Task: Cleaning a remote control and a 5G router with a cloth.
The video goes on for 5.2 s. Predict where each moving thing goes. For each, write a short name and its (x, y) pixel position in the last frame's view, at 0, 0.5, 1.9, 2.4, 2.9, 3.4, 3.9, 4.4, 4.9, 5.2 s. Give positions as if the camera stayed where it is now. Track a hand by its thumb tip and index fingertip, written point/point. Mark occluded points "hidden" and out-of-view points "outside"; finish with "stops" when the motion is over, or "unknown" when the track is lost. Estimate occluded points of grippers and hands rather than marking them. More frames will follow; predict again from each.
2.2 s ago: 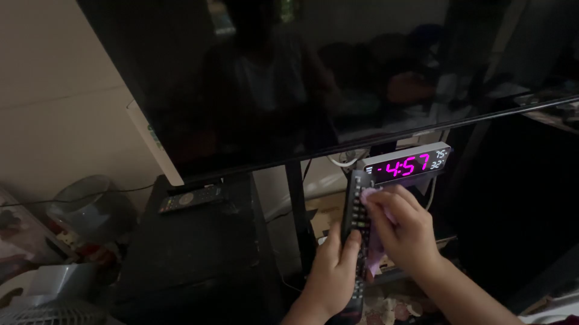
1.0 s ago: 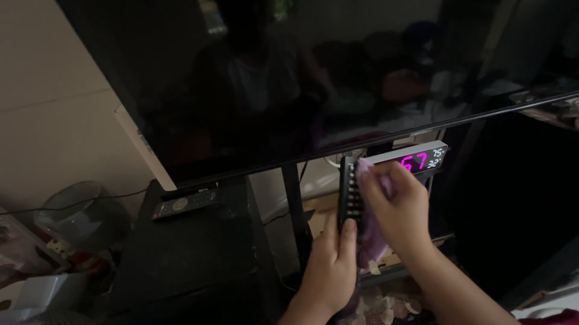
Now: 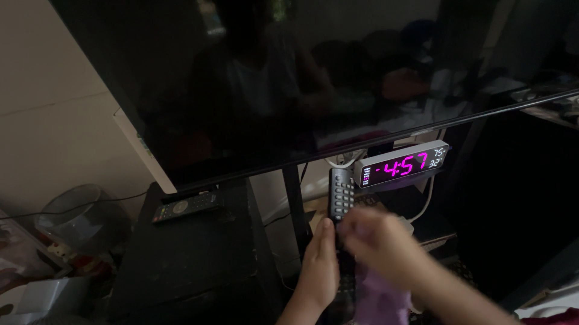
long black remote control: (343, 238) (343, 237) (337, 237) (341, 235) (341, 237) (342, 238) (340, 231) (352, 241) (320, 225) (331, 228)
purple cloth: (378, 291) (365, 249) (373, 306) (379, 286) (378, 258) (374, 266) (358, 239) (370, 234) (325, 274) (345, 259)
left hand: (325, 220)/(346, 217) (326, 214)/(340, 210) (319, 216)/(344, 213) (313, 214)/(347, 219) (312, 217)/(346, 216) (337, 211)/(336, 208) (336, 214)/(342, 206) (338, 222)/(339, 216) (298, 203)/(317, 193) (306, 203)/(333, 197)
right hand: (350, 241)/(347, 230) (345, 199)/(347, 188) (343, 239)/(340, 222) (344, 227)/(343, 213) (376, 217)/(376, 212) (363, 249)/(364, 232) (359, 245)/(360, 236) (351, 163)/(350, 155) (332, 290)/(325, 279) (344, 260)/(339, 251)

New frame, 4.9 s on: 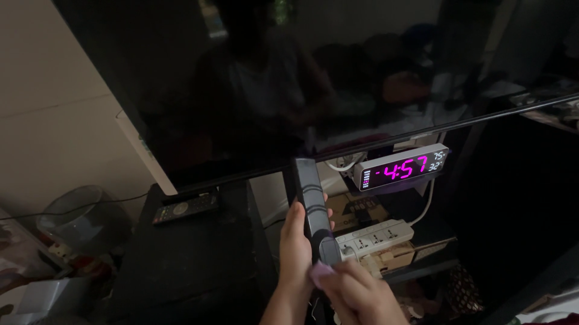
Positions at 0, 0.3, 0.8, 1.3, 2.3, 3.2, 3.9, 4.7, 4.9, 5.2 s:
long black remote control: (318, 226) (329, 228) (309, 217) (302, 237) outside outside outside hidden hidden hidden
purple cloth: (323, 274) (343, 259) (334, 306) (318, 277) (256, 253) outside outside (313, 301) (350, 284) (380, 247)
short black remote with a silver ring: (185, 208) (185, 208) (185, 208) (185, 208) (174, 201) outside outside (228, 243) (262, 216) (317, 207)
left hand: (297, 203)/(316, 194) (304, 203)/(332, 197) (286, 197)/(314, 191) (282, 212)/(309, 211) (127, 315)/(107, 295) outside outside (220, 255)/(244, 239) (254, 221)/(280, 209) (302, 206)/(331, 211)
right hand: (329, 290)/(323, 279) (341, 260)/(337, 251) (344, 310)/(336, 304) (300, 248)/(294, 234) (198, 205)/(207, 180) outside outside (297, 258)/(294, 264) (334, 242)/(329, 239) (395, 220)/(383, 189)

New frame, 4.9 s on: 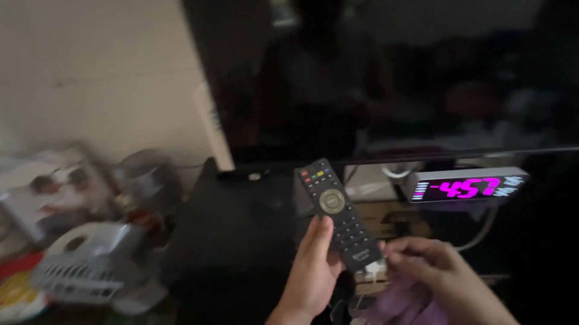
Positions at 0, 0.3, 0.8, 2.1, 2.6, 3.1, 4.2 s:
purple cloth: (405, 302) (448, 273) (451, 271) (428, 256) (433, 254) (444, 256) (455, 263)
short black remote with a silver ring: (337, 215) (388, 217) (411, 233) (426, 265) (420, 262) (424, 262) (436, 252)
left hand: (324, 218)/(348, 211) (368, 213)/(396, 224) (386, 229)/(419, 242) (408, 245)/(436, 258) (400, 243)/(427, 262) (402, 240)/(432, 254) (406, 237)/(432, 261)
right hand: (393, 256)/(387, 252) (471, 248)/(460, 213) (475, 266)/(468, 252) (432, 197)/(430, 203) (436, 205)/(422, 203) (439, 207)/(429, 213) (460, 214)/(451, 215)

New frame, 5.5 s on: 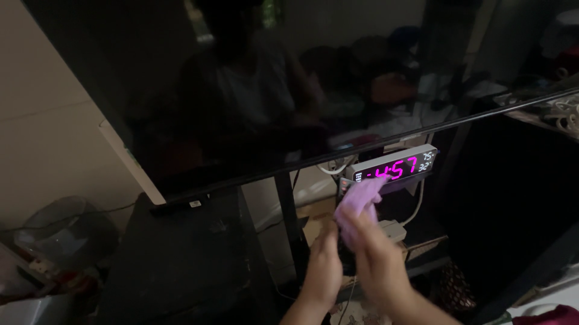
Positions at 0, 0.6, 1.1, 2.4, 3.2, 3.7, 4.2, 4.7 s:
purple cloth: (358, 208) (364, 218) (364, 228) (379, 248) (352, 256) (357, 239) (354, 212) (352, 226)
short black remote with a silver ring: (345, 230) (350, 245) (354, 237) (359, 230) (342, 219) stops
left hand: (328, 224)/(344, 220) (333, 229)/(345, 226) (337, 232)/(347, 230) (337, 223)/(363, 240) (320, 217)/(335, 209) (327, 222)/(332, 214) (324, 220)/(337, 214) (323, 221)/(339, 208)
right hand: (361, 241)/(353, 211) (363, 222)/(354, 194) (359, 202)/(363, 172) (387, 212)/(370, 213) (354, 243)/(357, 218) (356, 233)/(352, 206) (354, 240)/(346, 211) (350, 250)/(340, 224)

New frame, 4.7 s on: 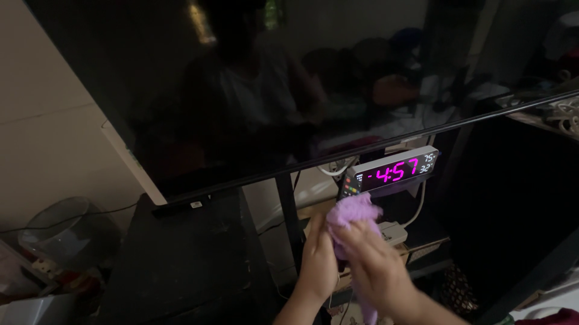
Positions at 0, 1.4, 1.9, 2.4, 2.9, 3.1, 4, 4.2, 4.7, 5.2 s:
purple cloth: (353, 226) (352, 269) (355, 283) (335, 236) (332, 237) (344, 258) (343, 263) (327, 235) (335, 269) (327, 283)
short black remote with a silver ring: (343, 219) (334, 230) (336, 229) (315, 221) (312, 221) (318, 231) (307, 228) (296, 224) (299, 229) (290, 238)
left hand: (324, 221)/(340, 208) (312, 194)/(347, 199) (307, 205)/(342, 195) (284, 203)/(313, 190) (286, 206)/(311, 194) (289, 208)/(314, 197) (268, 210)/(298, 194) (264, 214)/(290, 195) (260, 228)/(284, 200) (249, 242)/(271, 208)
right hand: (351, 250)/(340, 224) (350, 234)/(340, 223) (349, 227)/(342, 213) (339, 259)/(333, 245) (340, 257)/(331, 244) (350, 247)/(341, 234) (348, 238)/(340, 228) (339, 250)/(333, 246) (339, 250)/(323, 250) (316, 231)/(304, 231)

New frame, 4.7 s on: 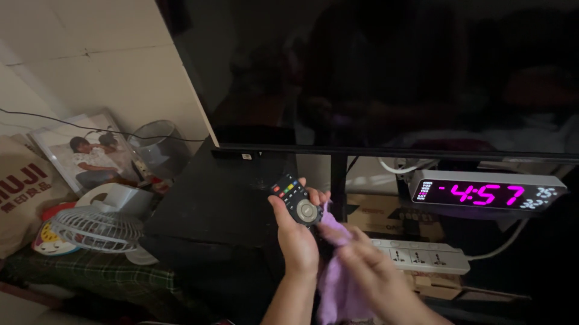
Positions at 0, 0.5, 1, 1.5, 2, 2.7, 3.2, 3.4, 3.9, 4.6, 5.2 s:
purple cloth: (337, 271) (319, 280) (301, 279) (310, 254) (322, 271) (344, 281) (342, 297) (335, 285) (317, 253) (344, 274) (330, 238)
short black remote with a silver ring: (309, 216) (293, 220) (272, 220) (289, 201) (296, 204) (302, 212) (310, 223) (304, 217) (305, 204) (329, 213) (301, 206)
left hand: (270, 199)/(306, 182) (251, 208)/(288, 184) (229, 207)/(268, 183) (245, 181)/(294, 171) (253, 187)/(300, 176) (257, 186)/(308, 180) (270, 194)/(320, 188) (265, 190)/(311, 182) (287, 199)/(324, 192) (335, 208)/(343, 194) (284, 198)/(315, 192)
right hand: (348, 254)/(332, 246) (328, 225)/(318, 220) (312, 231)/(305, 228) (312, 236)/(322, 203) (332, 233)/(334, 203) (364, 241)/(346, 231) (344, 254)/(337, 253) (346, 260)/(348, 242) (309, 259)/(306, 215) (367, 225)/(350, 222) (330, 241)/(322, 234)

